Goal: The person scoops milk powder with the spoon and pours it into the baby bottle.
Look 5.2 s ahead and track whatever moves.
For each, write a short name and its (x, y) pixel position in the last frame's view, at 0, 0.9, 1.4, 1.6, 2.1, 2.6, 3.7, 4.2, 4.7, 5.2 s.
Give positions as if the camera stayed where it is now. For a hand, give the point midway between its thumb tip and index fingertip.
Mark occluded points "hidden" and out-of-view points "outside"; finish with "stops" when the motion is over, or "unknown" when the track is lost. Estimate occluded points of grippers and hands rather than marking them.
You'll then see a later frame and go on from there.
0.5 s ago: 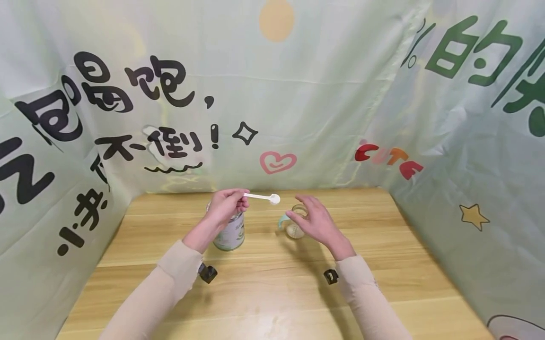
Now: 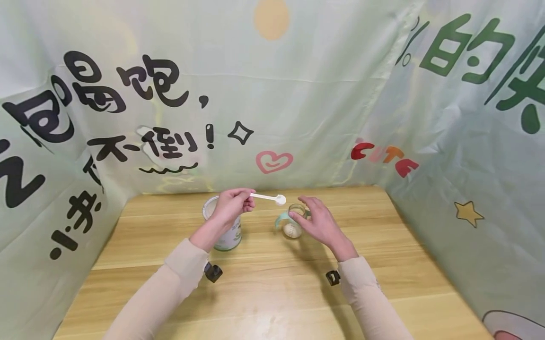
white plastic measuring spoon: (269, 197) (278, 199) (282, 200) (283, 200) (285, 202) (287, 201) stops
left hand: (257, 193) (267, 194) (271, 194) (272, 195) (275, 197) (278, 198) stops
right hand: (299, 207) (307, 214) stops

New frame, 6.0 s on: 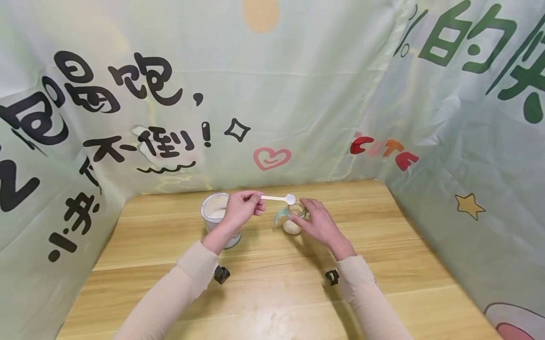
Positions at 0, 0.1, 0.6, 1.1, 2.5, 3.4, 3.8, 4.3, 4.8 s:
white plastic measuring spoon: (278, 198) (277, 197) (258, 192) (239, 192) (214, 200) (207, 203) (212, 206) (216, 207) (218, 210)
left hand: (267, 195) (265, 195) (245, 189) (225, 190) (200, 198) (193, 202) (200, 203) (212, 207) (213, 212)
right hand: (300, 209) (299, 208) (290, 204) (278, 203) (251, 204) (238, 211) unknown

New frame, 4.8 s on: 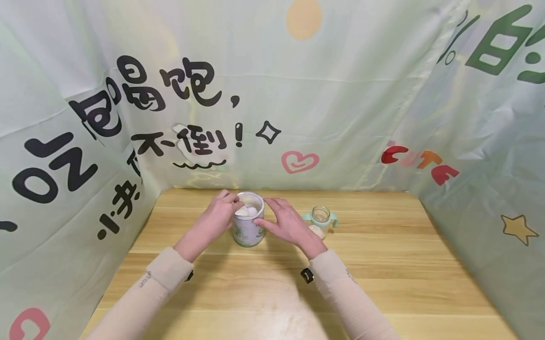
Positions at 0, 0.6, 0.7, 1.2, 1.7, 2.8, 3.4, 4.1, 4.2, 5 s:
white plastic measuring spoon: (245, 208) (242, 211) (242, 210) (244, 211) (243, 209) (239, 205) (238, 204) (239, 198) (240, 196) (260, 192)
left hand: (241, 210) (237, 208) (237, 210) (242, 208) (238, 203) (231, 196) (229, 196) (227, 194) (228, 193) (247, 188)

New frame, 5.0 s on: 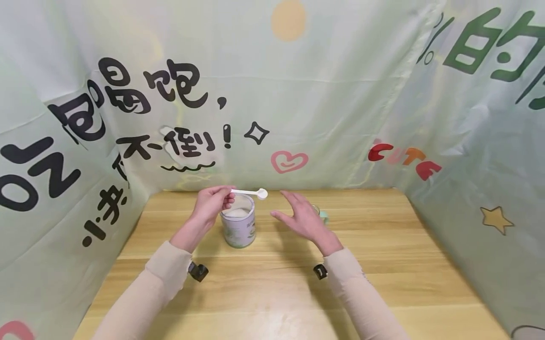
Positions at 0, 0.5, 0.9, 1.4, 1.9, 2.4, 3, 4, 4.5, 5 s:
white plastic measuring spoon: (250, 193) (262, 193) (270, 193) (280, 196) (288, 197) (294, 201) (299, 202) stops
left hand: (237, 189) (250, 188) (259, 188) (270, 191) (279, 192) (286, 195) (292, 197) (295, 202) stops
right hand: (281, 202) (294, 201) (301, 203) (309, 205) (313, 208) (313, 212) stops

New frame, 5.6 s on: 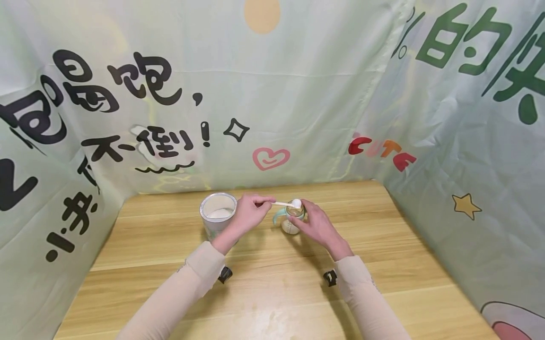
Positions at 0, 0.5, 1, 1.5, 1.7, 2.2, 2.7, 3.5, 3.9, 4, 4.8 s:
white plastic measuring spoon: (286, 204) (286, 203) (284, 201) (284, 200) (282, 199) (272, 192) (256, 189) (232, 188) (223, 193) (220, 194) (209, 202)
left hand: (277, 203) (277, 201) (274, 199) (273, 198) (271, 197) (259, 190) (243, 188) (218, 189) (208, 193) (205, 195) (193, 203)
right hand: (298, 210) (297, 211) (298, 209) (298, 209) (299, 208) (291, 201) (279, 199) (260, 201) (252, 205) (249, 206) (233, 210)

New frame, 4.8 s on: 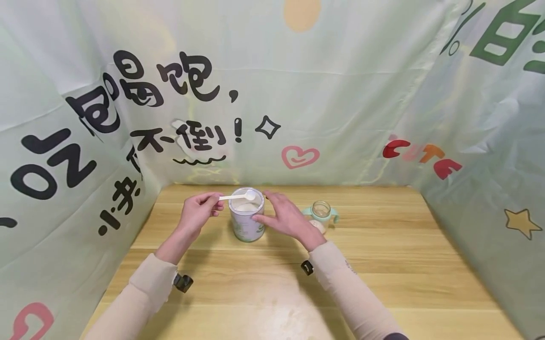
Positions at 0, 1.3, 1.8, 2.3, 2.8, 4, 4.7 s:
white plastic measuring spoon: (238, 196) (244, 201) (245, 206) (244, 207) (244, 208) (241, 205) (238, 201)
left hand: (223, 195) (239, 203) (240, 207) (236, 209) (244, 209) (237, 197) (227, 192)

